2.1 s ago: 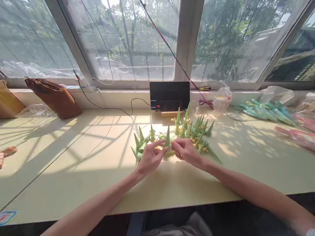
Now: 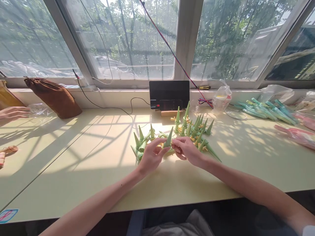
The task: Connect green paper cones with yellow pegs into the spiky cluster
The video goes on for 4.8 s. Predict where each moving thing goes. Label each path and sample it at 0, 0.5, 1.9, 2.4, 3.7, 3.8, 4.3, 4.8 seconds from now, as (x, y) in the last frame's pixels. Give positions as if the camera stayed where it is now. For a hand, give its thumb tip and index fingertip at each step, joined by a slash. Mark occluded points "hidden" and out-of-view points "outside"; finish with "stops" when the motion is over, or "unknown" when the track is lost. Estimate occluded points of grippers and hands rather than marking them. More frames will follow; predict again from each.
right hand: (171, 139)/(176, 149) (171, 141)/(175, 149) (172, 143)/(181, 149) (172, 143)/(180, 150) (171, 143)/(171, 145) (170, 144)/(171, 145) (169, 148)/(172, 148) (170, 146)/(173, 147)

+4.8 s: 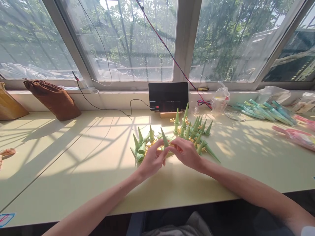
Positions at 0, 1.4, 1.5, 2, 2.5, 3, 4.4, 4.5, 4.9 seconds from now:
green paper cone: (165, 139) (159, 136) (159, 136) (163, 140) (167, 148) (167, 150) (165, 154) stops
left hand: (170, 148)/(171, 146) (166, 145)/(166, 142) (165, 144)/(165, 140) (168, 148)/(164, 142) (169, 154)/(166, 153) (170, 155)/(166, 156) (159, 153)/(161, 154) stops
right hand: (169, 147)/(172, 148) (168, 155)/(165, 152) (169, 155)/(165, 152) (172, 151)/(170, 149) (175, 149)/(175, 154) (175, 155)/(176, 158) (167, 163)/(172, 169) stops

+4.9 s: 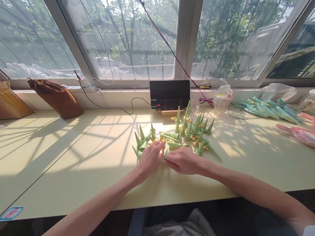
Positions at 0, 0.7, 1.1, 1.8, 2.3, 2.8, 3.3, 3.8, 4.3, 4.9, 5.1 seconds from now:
green paper cone: (166, 151) (166, 151) (166, 151) (166, 151) (168, 154) (167, 155) (167, 146) (160, 134) stops
small yellow peg: (163, 144) (168, 146) (168, 146) (170, 144) hidden hidden hidden hidden hidden hidden hidden
left hand: (160, 152)/(163, 153) (167, 148)/(172, 144) (169, 149)/(173, 145) (168, 147)/(172, 146) (171, 152)/(172, 150) (173, 156)/(172, 158) (171, 152)/(173, 147) (165, 144)/(166, 137) stops
right hand: (169, 161)/(174, 166) (169, 148)/(168, 148) (170, 147)/(171, 151) (170, 146)/(172, 150) (176, 141)/(180, 148) (176, 142)/(177, 146) (177, 140)/(176, 143) (177, 141)/(176, 143) (176, 143)/(175, 144) (174, 142)/(172, 140) (173, 142)/(171, 140)

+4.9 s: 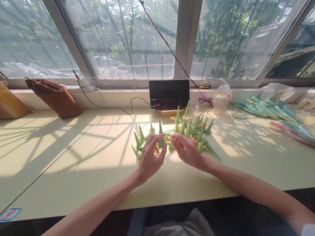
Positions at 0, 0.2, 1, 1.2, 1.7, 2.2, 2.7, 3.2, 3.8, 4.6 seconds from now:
right hand: (173, 142)/(171, 140) (173, 142)/(170, 140) (173, 142)/(170, 141) (173, 142)/(170, 141) (172, 142)/(174, 148) (171, 143)/(170, 143) (172, 142)/(177, 149) (172, 142)/(170, 143) (172, 141)/(174, 147) (172, 142)/(174, 148)

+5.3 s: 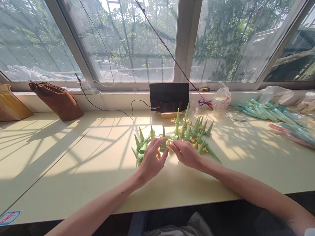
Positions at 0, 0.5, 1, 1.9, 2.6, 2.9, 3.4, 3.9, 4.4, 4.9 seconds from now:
right hand: (171, 145)/(178, 153) (171, 146)/(170, 146) (172, 144)/(177, 153) (171, 144)/(172, 147) (171, 145)/(171, 145) (172, 144)/(172, 147) (171, 145)/(170, 146) (171, 145)/(173, 151) (170, 146)/(170, 148) (171, 145)/(174, 151)

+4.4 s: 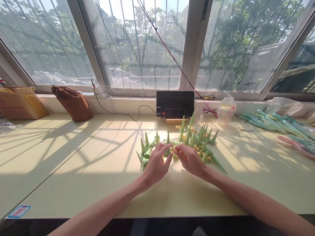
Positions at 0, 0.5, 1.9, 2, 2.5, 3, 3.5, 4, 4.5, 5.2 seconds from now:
green paper cone: (168, 144) (168, 145) (168, 145) (168, 145) (169, 145) (169, 144) (175, 150) (197, 129) (209, 118) (206, 124)
left hand: (172, 154)/(175, 146) (172, 155)/(176, 147) (172, 154)/(175, 146) (173, 154)/(176, 147) (173, 155)/(176, 147) (171, 153)/(169, 138) (175, 159)/(175, 144) (177, 157)/(176, 146) (177, 157)/(177, 149) (176, 156)/(177, 151)
right hand: (176, 151)/(175, 153) (177, 151)/(179, 157) (177, 152)/(179, 157) (177, 152)/(179, 157) (177, 151)/(183, 158) (182, 144)/(182, 152) (176, 148)/(181, 151) (197, 126)/(201, 133) (210, 113)/(213, 119) (204, 121)/(210, 125)

